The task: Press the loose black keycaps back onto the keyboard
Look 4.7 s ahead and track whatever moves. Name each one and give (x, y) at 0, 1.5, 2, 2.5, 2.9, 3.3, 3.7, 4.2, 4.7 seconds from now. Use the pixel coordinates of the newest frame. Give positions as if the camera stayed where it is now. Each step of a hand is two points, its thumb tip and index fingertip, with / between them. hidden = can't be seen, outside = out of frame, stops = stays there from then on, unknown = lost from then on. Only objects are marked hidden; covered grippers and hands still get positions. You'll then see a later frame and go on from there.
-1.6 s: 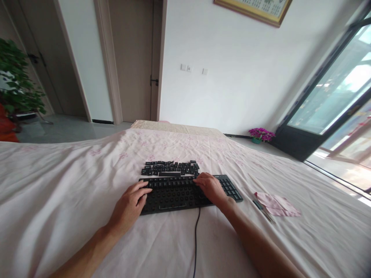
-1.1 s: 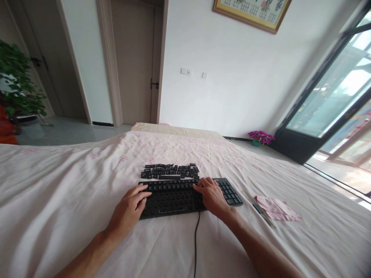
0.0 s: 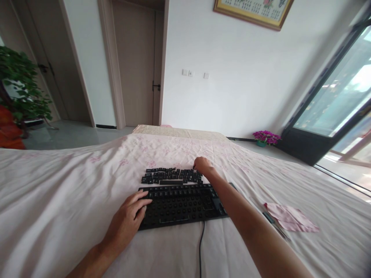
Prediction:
small black keycap: (195, 168) (204, 183) (204, 190) (202, 189) (202, 189) (202, 190) (202, 190) hidden hidden
right hand: (196, 168)/(195, 166) (207, 187)/(203, 181) (209, 192)/(203, 190) (207, 192)/(204, 195) (207, 194)/(206, 196) (207, 194)/(205, 195) (208, 196)/(203, 194) (215, 201)/(202, 194) (222, 201)/(207, 192)

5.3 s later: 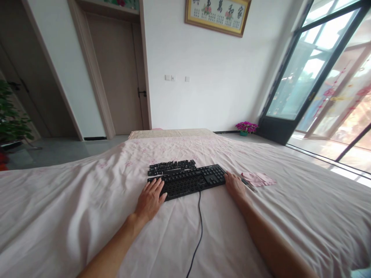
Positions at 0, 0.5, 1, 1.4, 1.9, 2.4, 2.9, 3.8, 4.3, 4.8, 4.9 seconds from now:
left hand: (165, 193)/(165, 183) (165, 194)/(165, 183) (165, 194)/(165, 182) (165, 193)/(165, 182) (165, 194)/(166, 182) (165, 192)/(166, 182) (185, 188)/(181, 176) (162, 191)/(158, 179) (160, 201)/(154, 177) unknown
right hand: (226, 175)/(227, 173) (224, 174)/(225, 174) (225, 174)/(224, 175) (224, 174)/(224, 174) (224, 175)/(224, 174) (223, 177)/(226, 172) (223, 176)/(226, 171) (223, 177)/(225, 171) (224, 175)/(226, 168) (173, 166)/(171, 167) (163, 164)/(161, 166)

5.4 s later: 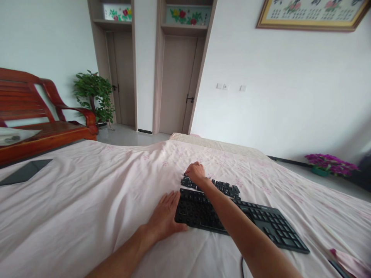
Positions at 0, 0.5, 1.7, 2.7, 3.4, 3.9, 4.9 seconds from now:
small black keycap: (185, 175) (184, 173) (185, 202) (181, 200) (181, 201) (185, 199) (185, 201)
right hand: (188, 174)/(186, 174) (186, 173)/(184, 173) (190, 203)/(185, 201) (184, 201)/(180, 204) (186, 203)/(179, 202) (195, 200)/(184, 196) (192, 203)/(184, 202)

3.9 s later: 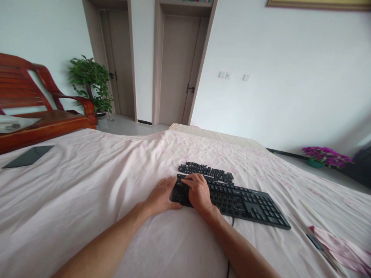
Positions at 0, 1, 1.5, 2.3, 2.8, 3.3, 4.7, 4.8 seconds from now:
right hand: (190, 184)/(180, 180) (187, 186)/(180, 185) (187, 187)/(181, 186) (187, 187)/(180, 185) (186, 188)/(180, 184) (189, 182)/(184, 183) (188, 175)/(186, 175) (188, 181)/(186, 181)

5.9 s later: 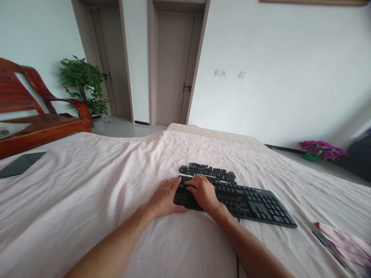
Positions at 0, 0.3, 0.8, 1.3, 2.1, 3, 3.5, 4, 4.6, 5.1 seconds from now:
small black keycap: hidden hidden hidden hidden (191, 164) (188, 161) (192, 186) stops
right hand: (189, 187)/(185, 185) (188, 188)/(186, 188) (192, 191)/(186, 189) (196, 183)/(187, 181) (193, 163)/(191, 164) (190, 163)/(188, 161) (195, 187)/(191, 185) (192, 188)/(190, 188) (193, 188)/(189, 190) (193, 187)/(191, 191)

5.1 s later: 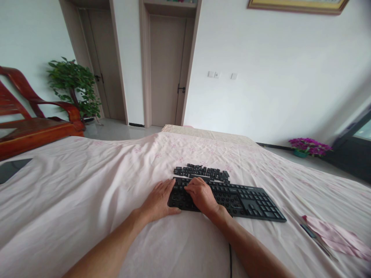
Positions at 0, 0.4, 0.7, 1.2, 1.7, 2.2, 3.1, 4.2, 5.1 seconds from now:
small black keycap: hidden hidden hidden hidden (189, 165) (189, 165) (187, 164) (190, 189) (191, 188)
right hand: (187, 188)/(185, 191) (186, 188)/(184, 191) (187, 188)/(184, 191) (189, 191)/(184, 195) (201, 178)/(192, 176) (196, 163)/(192, 162) (188, 163)/(187, 163) (191, 189)/(189, 188) (194, 193)/(192, 195)

